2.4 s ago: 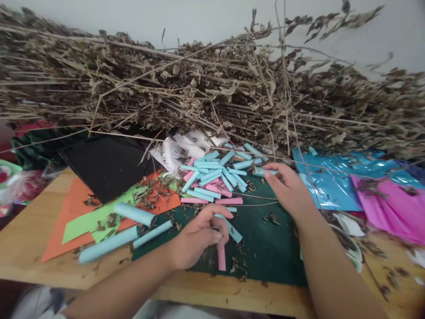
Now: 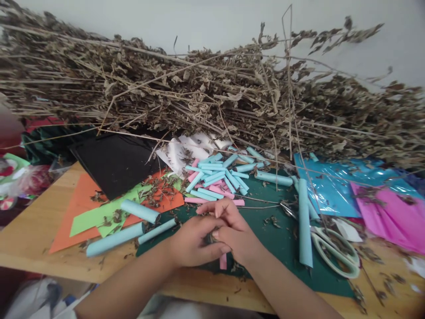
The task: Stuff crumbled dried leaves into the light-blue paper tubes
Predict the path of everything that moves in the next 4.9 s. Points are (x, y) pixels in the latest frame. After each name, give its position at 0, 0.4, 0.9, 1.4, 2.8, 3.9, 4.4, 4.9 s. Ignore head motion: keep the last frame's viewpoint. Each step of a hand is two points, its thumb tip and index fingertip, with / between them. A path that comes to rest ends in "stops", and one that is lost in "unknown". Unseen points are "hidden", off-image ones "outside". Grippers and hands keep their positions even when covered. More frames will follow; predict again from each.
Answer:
light-blue paper tube: (212, 238) (214, 238) (215, 238) (212, 237) (221, 231) hidden hidden (234, 227)
left hand: (228, 249)/(228, 240) (218, 244)/(220, 233) (209, 239)/(216, 238) (210, 222)/(210, 229) (217, 235)/(218, 227) (213, 238)/(213, 235) (202, 248)/(212, 232) unknown
right hand: (219, 236)/(220, 220) (219, 236)/(217, 225) (217, 232)/(224, 219) (218, 233)/(221, 229) (217, 240)/(212, 223) (212, 241)/(209, 220) (221, 237)/(219, 224) (227, 237)/(217, 216)

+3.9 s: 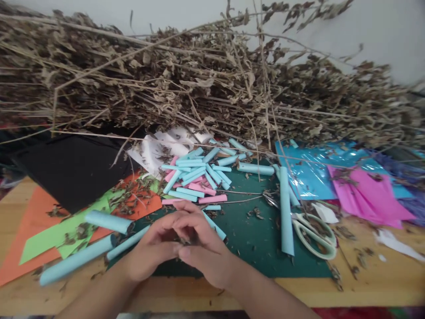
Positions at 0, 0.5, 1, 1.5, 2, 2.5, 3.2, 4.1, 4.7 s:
light-blue paper tube: hidden hidden (206, 233) (195, 234) (188, 227) (190, 235) (192, 247) (178, 250) (165, 233)
left hand: (184, 248)/(185, 244) (179, 256)/(189, 238) unknown
right hand: (183, 252)/(175, 231) (195, 244)/(188, 233) (195, 249)/(186, 223) (202, 233)/(198, 194) (215, 209)/(205, 191) (228, 277)/(218, 261) (223, 240)/(220, 241) (187, 236)/(189, 241) (200, 258)/(199, 216)

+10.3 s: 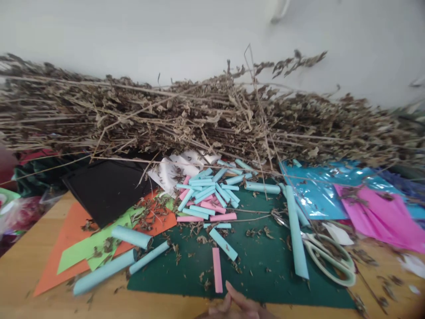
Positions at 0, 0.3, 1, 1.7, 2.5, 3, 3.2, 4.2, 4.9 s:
light-blue paper tube: hidden hidden (209, 224) (227, 214) (226, 238) (221, 237) (223, 236) (216, 242) (211, 213)

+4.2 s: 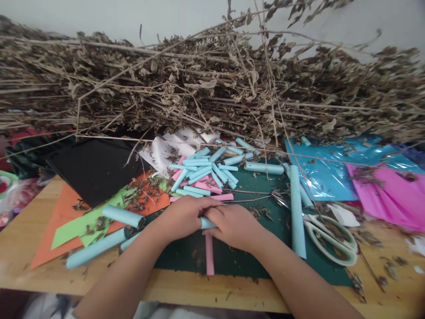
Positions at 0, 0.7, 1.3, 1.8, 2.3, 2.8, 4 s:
light-blue paper tube: (208, 223) (202, 194) (196, 188) (202, 192) (222, 211) (222, 213) (235, 200)
left hand: (205, 222)/(225, 205) (195, 196)/(202, 190) (190, 190)/(196, 182) (196, 194)/(201, 188) (216, 210)/(220, 205) (213, 205)/(218, 202) (205, 195)/(215, 193)
right hand: (204, 232)/(207, 217) (243, 200)/(233, 183) (230, 209)/(225, 188) (243, 203)/(234, 174) (295, 188)/(244, 184) (268, 223)/(241, 229) (278, 177)/(273, 207)

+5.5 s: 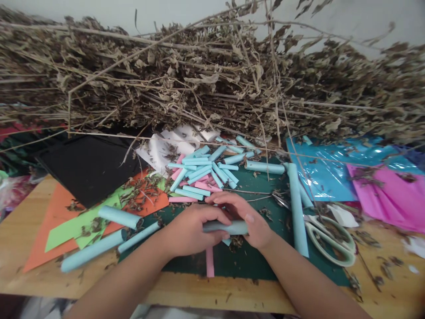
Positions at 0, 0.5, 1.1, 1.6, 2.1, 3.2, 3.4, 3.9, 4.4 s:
light-blue paper tube: (225, 228) (214, 204) (217, 208) (229, 226) (229, 220) (214, 203) (215, 210) (222, 225) (218, 218)
left hand: (227, 234)/(233, 227) (213, 212)/(218, 196) (216, 215)/(218, 204) (227, 233)/(231, 227) (227, 226)/(230, 219) (214, 210)/(215, 199) (213, 215)/(215, 206) (213, 224)/(215, 219) (209, 217)/(210, 211)
right hand: (251, 214)/(217, 203) (230, 223)/(230, 188) (258, 204)/(234, 184) (277, 206)/(223, 191) (283, 197)/(243, 186) (237, 203)/(234, 192) (236, 210)/(236, 200) (237, 238)/(225, 218) (244, 243)/(224, 211)

